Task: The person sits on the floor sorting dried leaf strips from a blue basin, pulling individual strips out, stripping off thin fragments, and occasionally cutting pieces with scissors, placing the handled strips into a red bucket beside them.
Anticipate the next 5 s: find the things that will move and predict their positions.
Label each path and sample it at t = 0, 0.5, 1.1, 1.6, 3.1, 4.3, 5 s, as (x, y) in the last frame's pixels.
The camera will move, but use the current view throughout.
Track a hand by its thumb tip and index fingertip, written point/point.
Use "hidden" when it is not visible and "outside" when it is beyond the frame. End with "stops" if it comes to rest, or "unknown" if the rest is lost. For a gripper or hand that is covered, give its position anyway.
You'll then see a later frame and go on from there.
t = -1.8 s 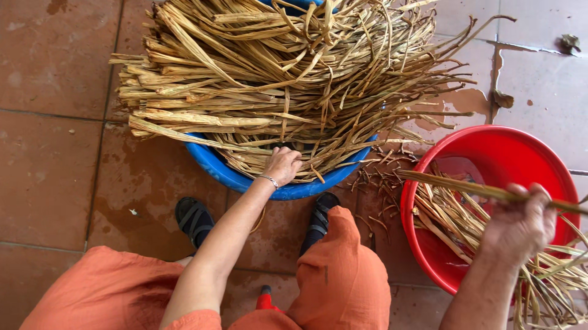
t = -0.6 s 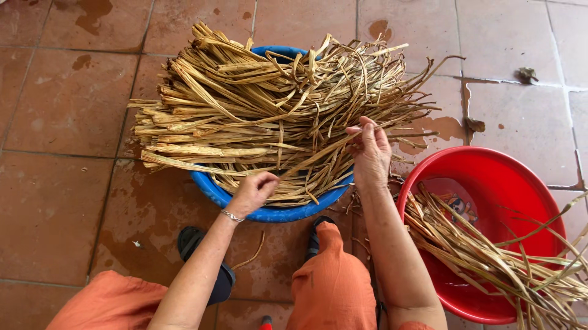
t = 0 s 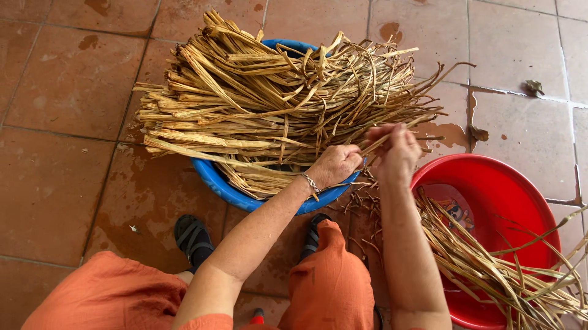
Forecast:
dried leaf strip: (369, 148) (404, 150) (400, 138) (374, 138) (345, 107) (449, 190) (514, 313)
left hand: (357, 155)/(357, 163) (321, 171)/(319, 176) (335, 165)/(334, 175) (346, 153)/(343, 166) (274, 161)/(267, 171) (276, 168)/(275, 156) (288, 173)/(285, 174)
right hand: (400, 124)/(385, 129) (476, 128)/(462, 128) (471, 137)/(460, 134) (397, 118)/(379, 126) (342, 101)/(340, 105) (505, 203)/(497, 195) (520, 314)/(510, 316)

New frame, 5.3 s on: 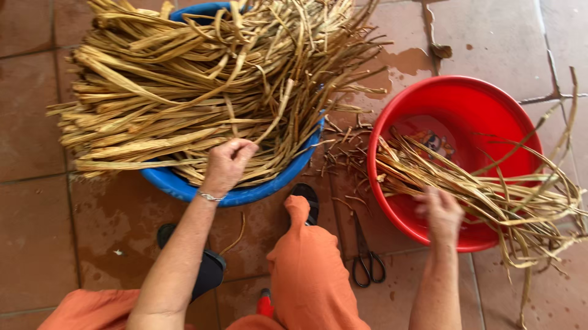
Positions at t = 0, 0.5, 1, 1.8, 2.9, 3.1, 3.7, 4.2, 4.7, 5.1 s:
dried leaf strip: (274, 124) (325, 144) (343, 138) (376, 126) (297, 109) (294, 90) (296, 99) (295, 84) (279, 127) (257, 118)
left hand: (253, 148)/(253, 147) (305, 166)/(306, 157) (358, 144)/(351, 143) (291, 153)/(290, 154) (279, 135)/(285, 148) (273, 133)/(280, 145) (262, 150)/(272, 156) (218, 151)/(221, 151) (228, 154)/(227, 140) (211, 148)/(215, 134)
right hand: (429, 187)/(428, 187) (340, 122)/(332, 119) (395, 114)/(386, 112) (477, 83)/(473, 77) (298, 94)/(289, 104) (295, 78)/(287, 92) (306, 62)/(295, 75) (276, 79)/(280, 75) (255, 138)/(246, 135) (253, 119)/(254, 116)

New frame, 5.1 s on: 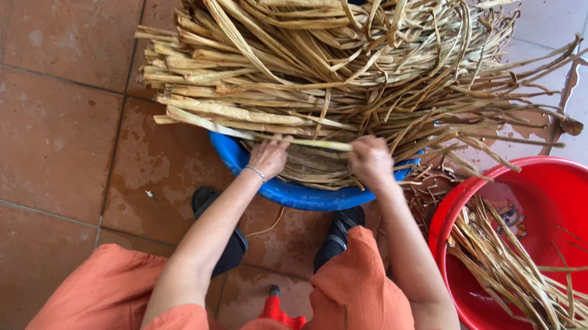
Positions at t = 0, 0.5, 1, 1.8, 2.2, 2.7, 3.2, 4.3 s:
dried leaf strip: (354, 148) (556, 291) outside hidden hidden hidden hidden hidden
dried leaf strip: hidden hidden (340, 194) (438, 232) (461, 205) (493, 207) (487, 212) (481, 224)
left hand: (283, 152)/(293, 137) (299, 168)/(296, 163) (316, 191)/(312, 185) (315, 240)/(320, 235) (365, 218)/(369, 194) (490, 195)/(493, 209) (422, 215)/(407, 222) (370, 216)/(360, 224)
right hand: (349, 147)/(351, 143) outside outside (460, 216)/(426, 188) (541, 179)/(531, 171) (570, 177)/(525, 173) outside outside

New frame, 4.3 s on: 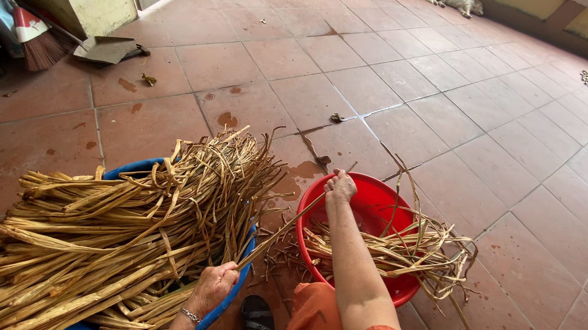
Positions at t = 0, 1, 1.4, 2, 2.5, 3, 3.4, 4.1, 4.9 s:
dried leaf strip: (289, 225) (228, 197) (230, 185) (224, 189) (221, 200) (229, 193) (275, 164) (400, 256) hidden
dried leaf strip: hidden hidden hidden hidden hidden hidden hidden (168, 249) (186, 219)
left hand: (233, 270)/(234, 282) (229, 229)/(236, 233) (219, 221)/(228, 233) (205, 240)/(214, 250) (197, 255)/(206, 266) (196, 250)/(202, 267) (156, 280)/(150, 270) (183, 288)/(180, 287) (142, 264)/(141, 263)
right hand: (344, 166)/(336, 167) (222, 204)/(218, 214) (225, 183)/(217, 188) (225, 160)/(217, 168) (231, 163)/(225, 164) (247, 156)/(237, 160) (289, 144)/(287, 143) (420, 251)/(418, 254) (265, 238)/(253, 238)

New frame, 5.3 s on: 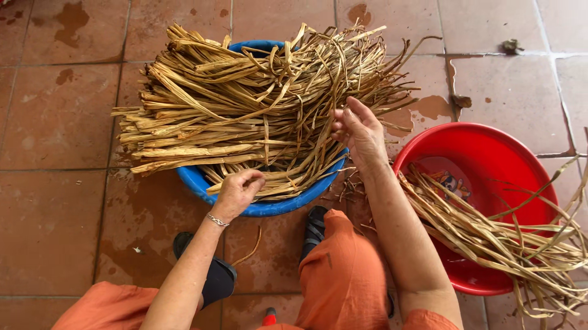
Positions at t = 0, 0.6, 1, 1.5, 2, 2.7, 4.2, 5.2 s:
dried leaf strip: (326, 133) (325, 149) (342, 151) (385, 140) (403, 134) (413, 146) (342, 154) (348, 151)
left hand: (263, 180)/(264, 175) (299, 163)/(302, 148) (359, 134)/(360, 138) (340, 163)/(343, 168) (327, 162)/(330, 163) (303, 166)/(306, 168) (267, 164)/(264, 164) (282, 167)/(282, 169)
right hand: (349, 110)/(348, 100) (357, 122)/(360, 121) (373, 117)/(361, 122) (439, 97)/(428, 98) (474, 97)/(468, 94) (531, 114)/(523, 106) (300, 167)/(301, 166) (301, 163)/(300, 162)

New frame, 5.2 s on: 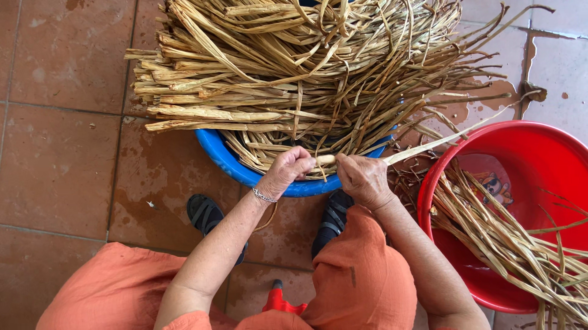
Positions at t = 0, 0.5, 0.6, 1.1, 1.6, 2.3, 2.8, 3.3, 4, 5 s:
dried leaf strip: (400, 157) (402, 154) (403, 152) (387, 131) (397, 123) (392, 111) (401, 120) (384, 128) (344, 146) (526, 284)
left hand: (315, 160)/(313, 161) (326, 167)/(329, 159) (327, 167)/(326, 162) (310, 164)/(316, 148) (335, 166)/(339, 175) (347, 162)/(349, 176) (342, 175)/(346, 189) (277, 163)/(278, 170) (305, 155)/(302, 140) (362, 165)/(363, 162)
right hand: (340, 162)/(339, 160) (335, 170)/(336, 167) (336, 171)/(338, 170) (365, 156)/(371, 151) (374, 139)/(364, 136) (395, 102)/(388, 105) (411, 105)/(405, 105) (442, 97)/(436, 99) (319, 140)/(321, 141) (379, 273)/(386, 269)

